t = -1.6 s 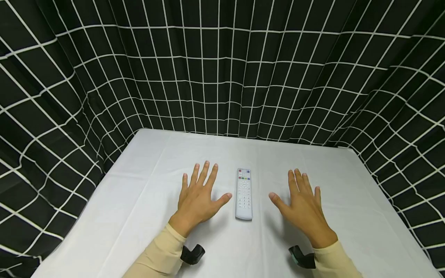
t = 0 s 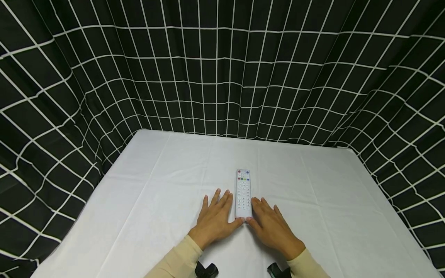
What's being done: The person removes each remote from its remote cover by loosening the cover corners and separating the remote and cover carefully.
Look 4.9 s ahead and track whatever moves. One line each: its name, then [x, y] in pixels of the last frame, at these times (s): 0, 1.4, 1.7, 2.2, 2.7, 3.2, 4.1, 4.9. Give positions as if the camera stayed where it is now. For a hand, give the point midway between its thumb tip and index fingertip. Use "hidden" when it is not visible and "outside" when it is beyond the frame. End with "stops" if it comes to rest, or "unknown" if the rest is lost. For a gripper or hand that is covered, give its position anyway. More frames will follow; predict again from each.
left hand: [242, 206] [244, 201] [247, 198] [249, 195] [245, 191] [242, 191] [242, 185] [242, 189]
right hand: [254, 209] [259, 202] [260, 199] [262, 193] [262, 188] [257, 191] stops

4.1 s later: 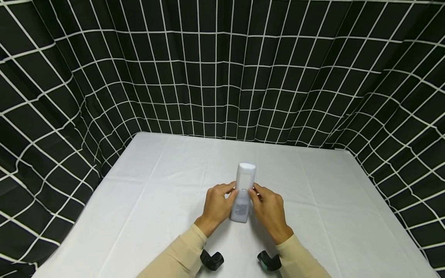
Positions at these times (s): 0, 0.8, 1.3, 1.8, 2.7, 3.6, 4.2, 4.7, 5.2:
white remote control: [243, 193] [243, 199] [242, 206] [241, 211] [241, 212] [242, 211] [242, 211] [243, 210] [244, 207]
translucent silicone remote cover: [243, 194] [243, 199] [242, 207] [241, 212] [241, 212] [242, 212] [242, 212] [243, 211] [244, 208]
left hand: [242, 187] [241, 191] [240, 197] [240, 202] [240, 202] [241, 199] [240, 199] [241, 194] [243, 183]
right hand: [255, 188] [255, 190] [252, 197] [251, 202] [252, 203] [253, 199] [253, 199] [255, 189] [257, 182]

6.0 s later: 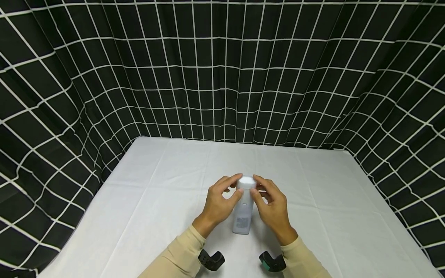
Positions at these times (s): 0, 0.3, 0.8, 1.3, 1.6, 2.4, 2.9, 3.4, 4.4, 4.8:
left hand: [246, 182] [248, 184] [251, 186] [252, 189] [252, 191] [250, 194] [250, 193] [249, 188] [240, 183] [238, 184]

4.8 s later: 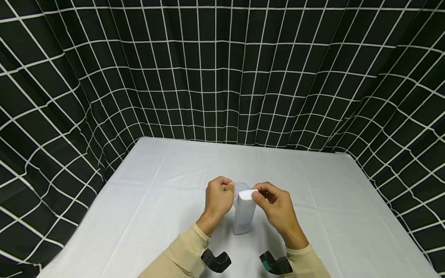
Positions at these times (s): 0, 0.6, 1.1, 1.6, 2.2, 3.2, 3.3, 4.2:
translucent silicone remote cover: [242, 208] [242, 208] [241, 209] [241, 214] [242, 215] [244, 214] [244, 215] [243, 219]
left hand: [239, 185] [242, 195] [241, 200] [239, 208] [242, 189] [250, 186] [249, 187] [249, 190]
right hand: [257, 192] [259, 191] [258, 192] [257, 193] [256, 192] [260, 199] [260, 201] [260, 216]

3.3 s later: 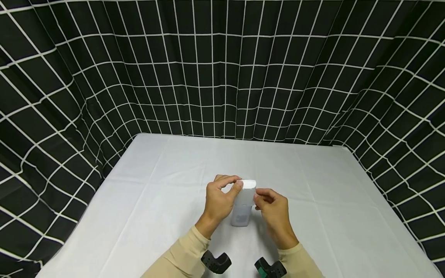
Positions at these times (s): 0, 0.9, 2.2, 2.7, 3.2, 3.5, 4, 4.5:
translucent silicone remote cover: [243, 208] [242, 213] [241, 215] [240, 215] [241, 214] [240, 214] [241, 217] [241, 218]
left hand: [247, 181] [247, 184] [248, 185] [241, 195] [239, 203] [239, 202] [235, 209] [234, 215]
right hand: [259, 195] [259, 209] [255, 185] stops

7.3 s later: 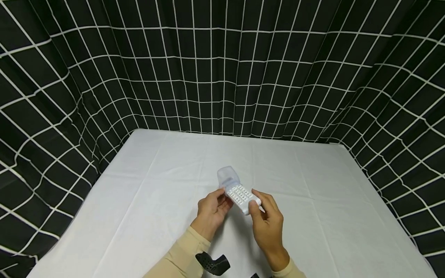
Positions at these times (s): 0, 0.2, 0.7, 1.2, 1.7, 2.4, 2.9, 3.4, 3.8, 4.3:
white remote control: [241, 196] [240, 196] [242, 209] [244, 212] [244, 214] [240, 216] [239, 221] [238, 224] stops
translucent silicone remote cover: [229, 178] [228, 177] [238, 179] [240, 181] [242, 185] [239, 186] [235, 189] stops
left hand: [230, 189] [229, 188] [236, 187] [238, 186] [238, 187] [230, 186] [225, 184] [222, 182] stops
right hand: [255, 196] [259, 195] [254, 200] [254, 201] [253, 206] [248, 209] [246, 216] [244, 220] stops

